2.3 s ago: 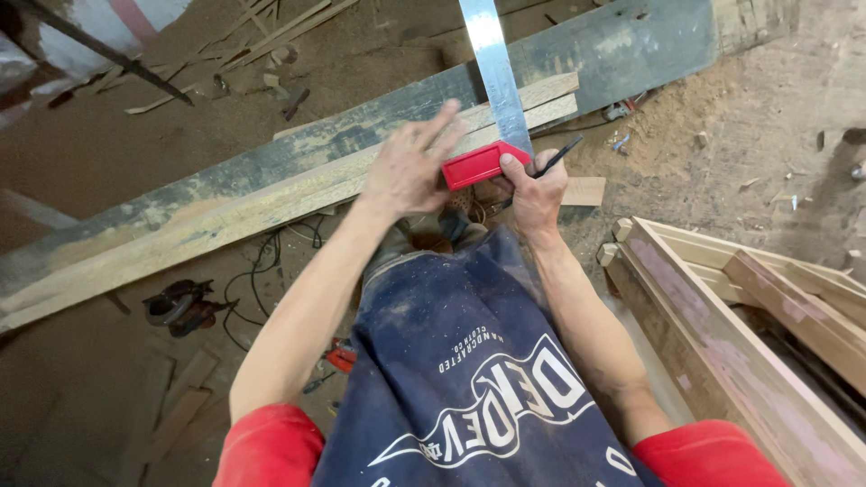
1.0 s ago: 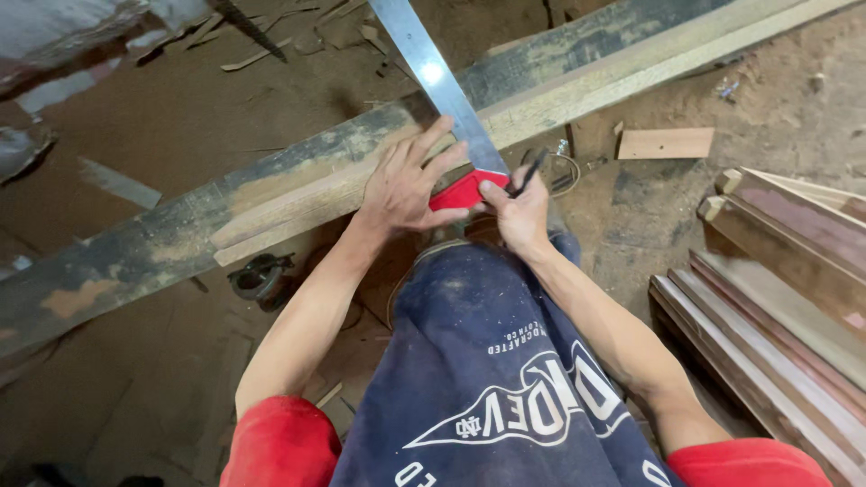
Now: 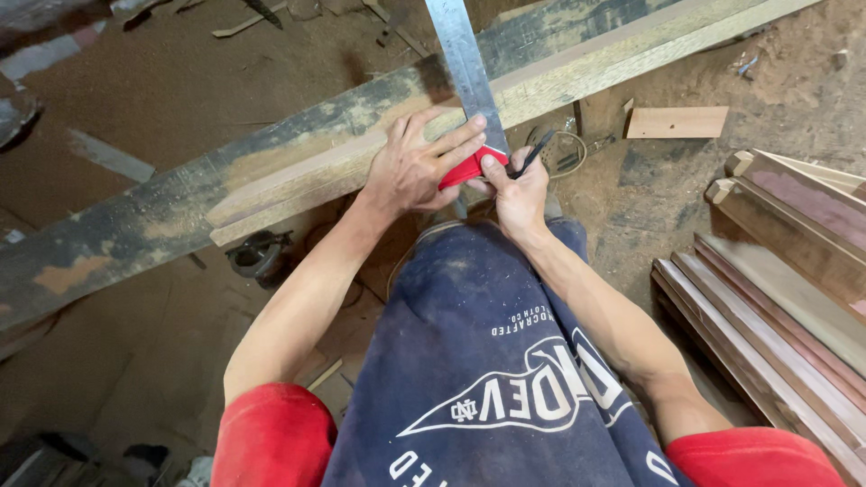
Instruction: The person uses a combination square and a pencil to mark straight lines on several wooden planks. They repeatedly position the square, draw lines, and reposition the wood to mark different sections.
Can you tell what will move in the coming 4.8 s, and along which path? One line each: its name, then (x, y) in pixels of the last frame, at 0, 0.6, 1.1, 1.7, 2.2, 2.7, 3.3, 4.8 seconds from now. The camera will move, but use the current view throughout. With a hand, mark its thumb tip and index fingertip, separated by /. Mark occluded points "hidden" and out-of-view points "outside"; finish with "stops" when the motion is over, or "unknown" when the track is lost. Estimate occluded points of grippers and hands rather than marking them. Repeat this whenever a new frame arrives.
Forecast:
try square with red handle and steel blade: (472, 84) (474, 88) (476, 94) (479, 95) (481, 96) (485, 95) (484, 91) (497, 85)
black pencil: (533, 153) (568, 157) (538, 154) (552, 175) (543, 157) (547, 158) (567, 157) (546, 156)
left hand: (451, 184)/(478, 139) (453, 185)/(481, 135) (455, 190)/(482, 135) (453, 185)/(482, 135) (454, 183)/(484, 133) (460, 178)/(486, 132) (459, 175)/(487, 133) (471, 166)/(500, 122)
right hand: (488, 156)/(511, 166) (558, 148)/(540, 145) (529, 155)/(530, 142) (538, 159)/(535, 153) (498, 161)/(521, 171) (503, 157)/(525, 171) (549, 148)/(546, 153) (506, 153)/(530, 166)

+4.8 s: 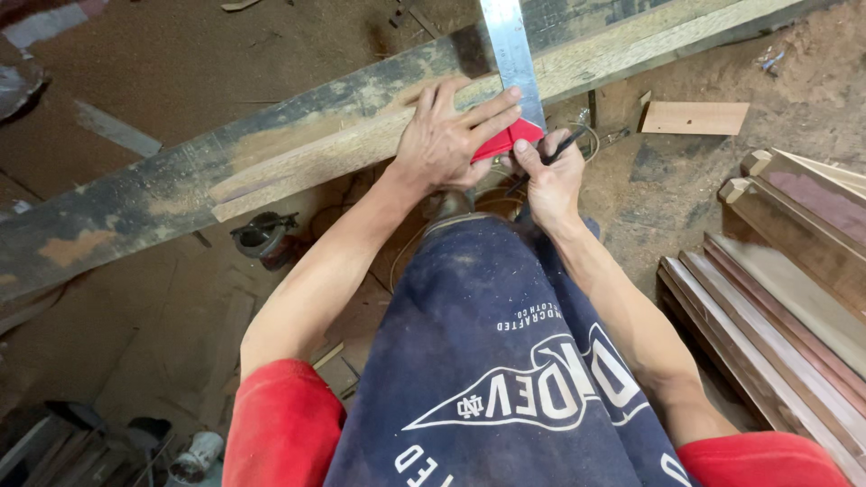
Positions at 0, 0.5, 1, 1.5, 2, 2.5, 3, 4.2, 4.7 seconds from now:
try square with red handle and steel blade: (516, 68) (517, 67) (515, 65) (515, 64) (514, 66) (516, 65) (524, 60) (522, 49) (524, 58)
black pencil: (563, 145) (565, 146) (564, 140) (575, 136) (579, 95) (600, 136) (592, 128) (607, 87) (587, 79)
left hand: (483, 152)/(516, 107) (483, 157)/(516, 107) (481, 153)/(515, 105) (479, 149)/(515, 102) (480, 150)/(514, 103) (481, 153)/(513, 103) (489, 147)/(521, 98) (487, 148)/(523, 97) (510, 146)/(519, 117)
right hand: (520, 140)/(545, 155) (522, 139)/(546, 153) (520, 136)/(544, 150) (552, 126)/(555, 137) (581, 99)/(579, 91) (597, 122)/(592, 120) (551, 124)/(577, 138) (597, 102)/(610, 87) (595, 84)/(582, 65)

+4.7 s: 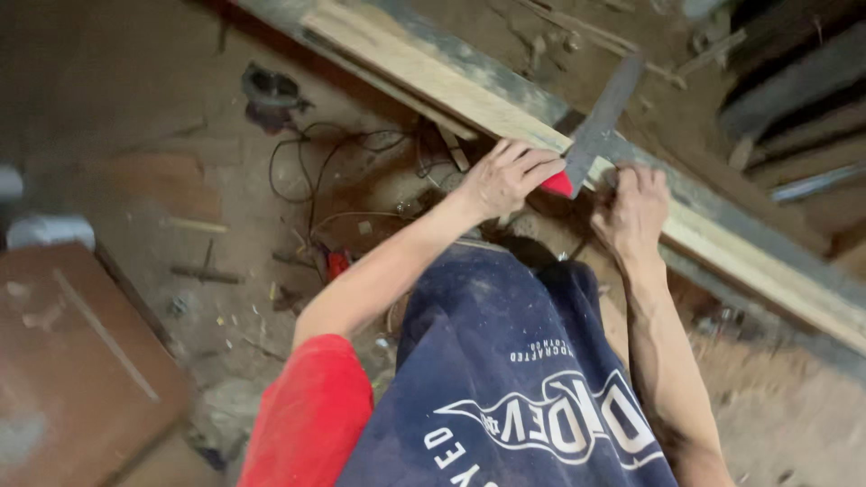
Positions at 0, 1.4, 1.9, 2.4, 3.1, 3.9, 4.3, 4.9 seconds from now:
try square with red handle and steel blade: (595, 129) outside outside outside stops
black pencil: (608, 187) (614, 180) (474, 97) (443, 78) stops
left hand: (534, 173)/(558, 158) (350, 47)/(355, 62) (351, 49)/(358, 66) (341, 44)/(353, 63) (338, 40)/(350, 58) (342, 43)/(356, 59) stops
right hand: (608, 195)/(614, 174) (601, 193)/(612, 168) (465, 109)/(466, 84) (428, 93)/(431, 65) (433, 94)/(441, 73) stops

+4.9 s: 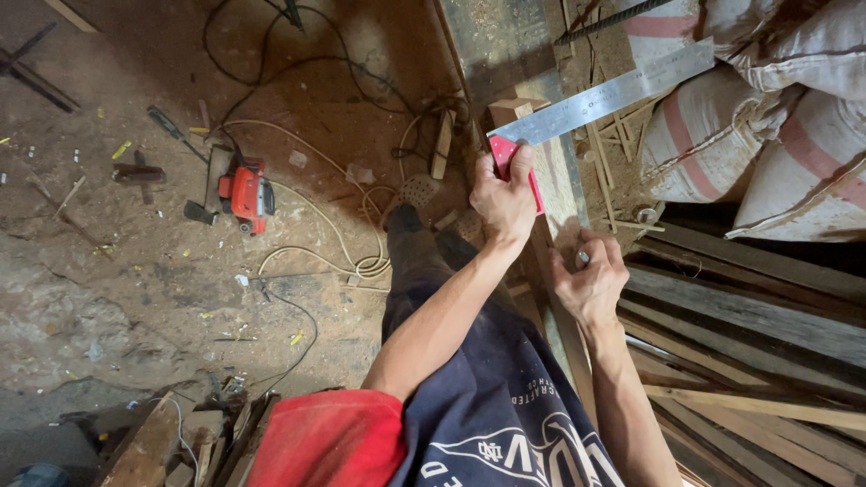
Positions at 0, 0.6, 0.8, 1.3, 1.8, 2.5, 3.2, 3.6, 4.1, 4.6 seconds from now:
try square with red handle and steel blade: (576, 111) (576, 108) (576, 108) (572, 109) (526, 125) (633, 252) (668, 338) (649, 360) (598, 360) (646, 349)
black pencil: (583, 257) (588, 255) (589, 252) (601, 120) (547, 104) (643, 267) (657, 438) (677, 460) (619, 435) (650, 470)
long pale wooden plank: (564, 284) (564, 284) (564, 284) (564, 284) (564, 284) (564, 284) (564, 284) (524, 306) (483, 321) (506, 323)
long pale wooden plank: (583, 277) (583, 277) (583, 277) (583, 277) (583, 277) (583, 277) (583, 277) (548, 301) (518, 308) (530, 315)
left hand: (526, 148)/(513, 157) (528, 142)/(508, 149) (529, 143)/(509, 149) (530, 141)/(510, 148) (531, 136)/(509, 145) (593, 264)/(564, 251) (605, 387)/(627, 365) (603, 366)/(617, 363) (584, 374)/(584, 380) (602, 371)/(614, 374)
right hand: (556, 251)/(581, 256) (562, 252)/(586, 247) (570, 245)/(587, 237) (627, 103)/(608, 116) (536, 96)/(543, 104) (655, 245)/(637, 252) (707, 442)/(684, 426) (692, 463)/(674, 453) (617, 428)/(610, 425) (648, 463)/(630, 460)

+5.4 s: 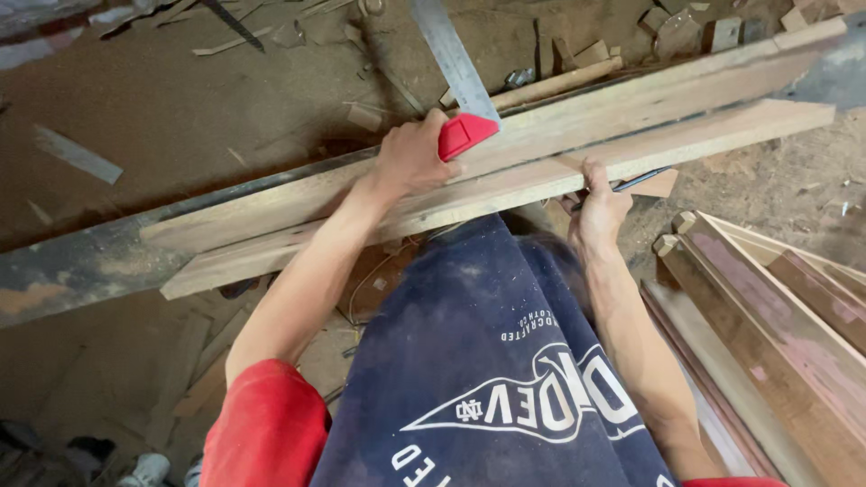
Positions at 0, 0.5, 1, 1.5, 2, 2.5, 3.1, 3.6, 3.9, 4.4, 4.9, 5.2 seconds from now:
try square with red handle and steel blade: (460, 74) (440, 41) (423, 41) (426, 45) (426, 45) (424, 44) (440, 58) (382, 118) (381, 122) (322, 166) (391, 165) (423, 183)
black pencil: (629, 183) (660, 170) (595, 137) (539, 127) (625, 119) (613, 126) (503, 149) (499, 157) (506, 134) (526, 190) (504, 201) (497, 230)
long pale wooden plank: (494, 193) (473, 150) (468, 138) (475, 146) (480, 141) (478, 138) (470, 163) (453, 180) (451, 180) (463, 176) (471, 170) (398, 201)
long pale wooden plank: (494, 142) (472, 107) (466, 95) (470, 96) (472, 95) (471, 95) (477, 113) (446, 138) (443, 136) (371, 156) stops
left hand: (475, 172)/(441, 128) (441, 157)/(426, 102) (437, 160)/(420, 109) (442, 168)/(427, 114) (439, 164)/(420, 113) (436, 163)/(420, 110) (437, 169)/(430, 121) (405, 221)/(384, 160) (389, 226)/(375, 195) (390, 245)/(366, 224) (444, 247)/(410, 225) (468, 266)/(442, 253)
right hand: (594, 154)/(597, 155) (659, 152)/(622, 157) (588, 121)/(587, 114) (541, 130)/(556, 123) (617, 112)/(624, 102) (609, 116)/(607, 111) (496, 171)/(521, 134) (516, 198)/(512, 138) (519, 186)/(529, 126) (537, 199)/(537, 177) (489, 227)/(501, 207) (471, 256)/(495, 246)

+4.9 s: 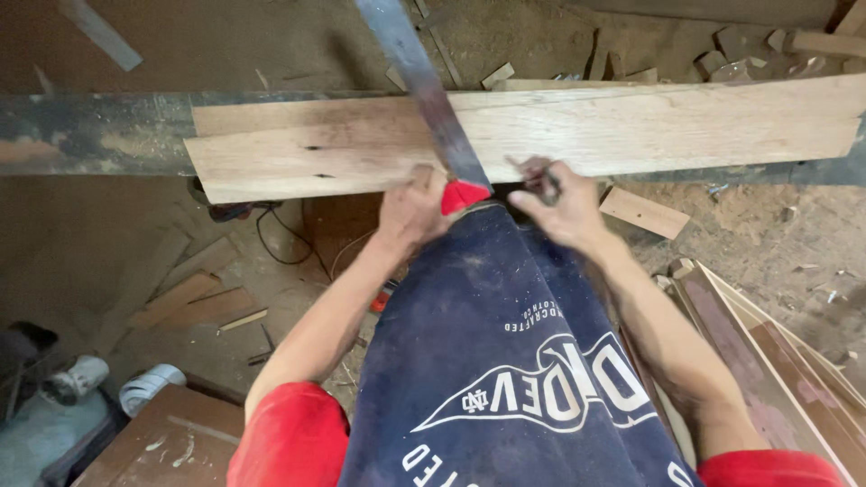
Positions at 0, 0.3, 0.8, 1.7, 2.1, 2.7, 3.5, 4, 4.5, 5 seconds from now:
try square with red handle and steel blade: (436, 111) (461, 140) (460, 142) (455, 144) (454, 145) (452, 130) (455, 146) (460, 151) (458, 124) (461, 139)
black pencil: (539, 180) (521, 209) (491, 194) (490, 198) (489, 200) (511, 210) (513, 219) (521, 228) (497, 169) (514, 222)
long pale wooden plank: (514, 139) (430, 147) stops
left hand: (464, 211)/(437, 179) (480, 239)/(459, 218) (418, 229)/(449, 176) (416, 208)/(450, 180) (412, 210)/(449, 180) (418, 218)/(447, 179) (420, 216)/(447, 181) (420, 211)/(454, 178) (426, 215)/(454, 178) (426, 216)/(454, 178)
right hand: (517, 201)/(533, 186) (487, 228)/(515, 224) (455, 197)/(476, 208) (448, 192)/(471, 207) (449, 192)/(469, 208) (498, 190)/(497, 190) (504, 211)/(505, 207) (521, 221)/(520, 215) (492, 166)/(499, 156) (506, 212)/(508, 207)

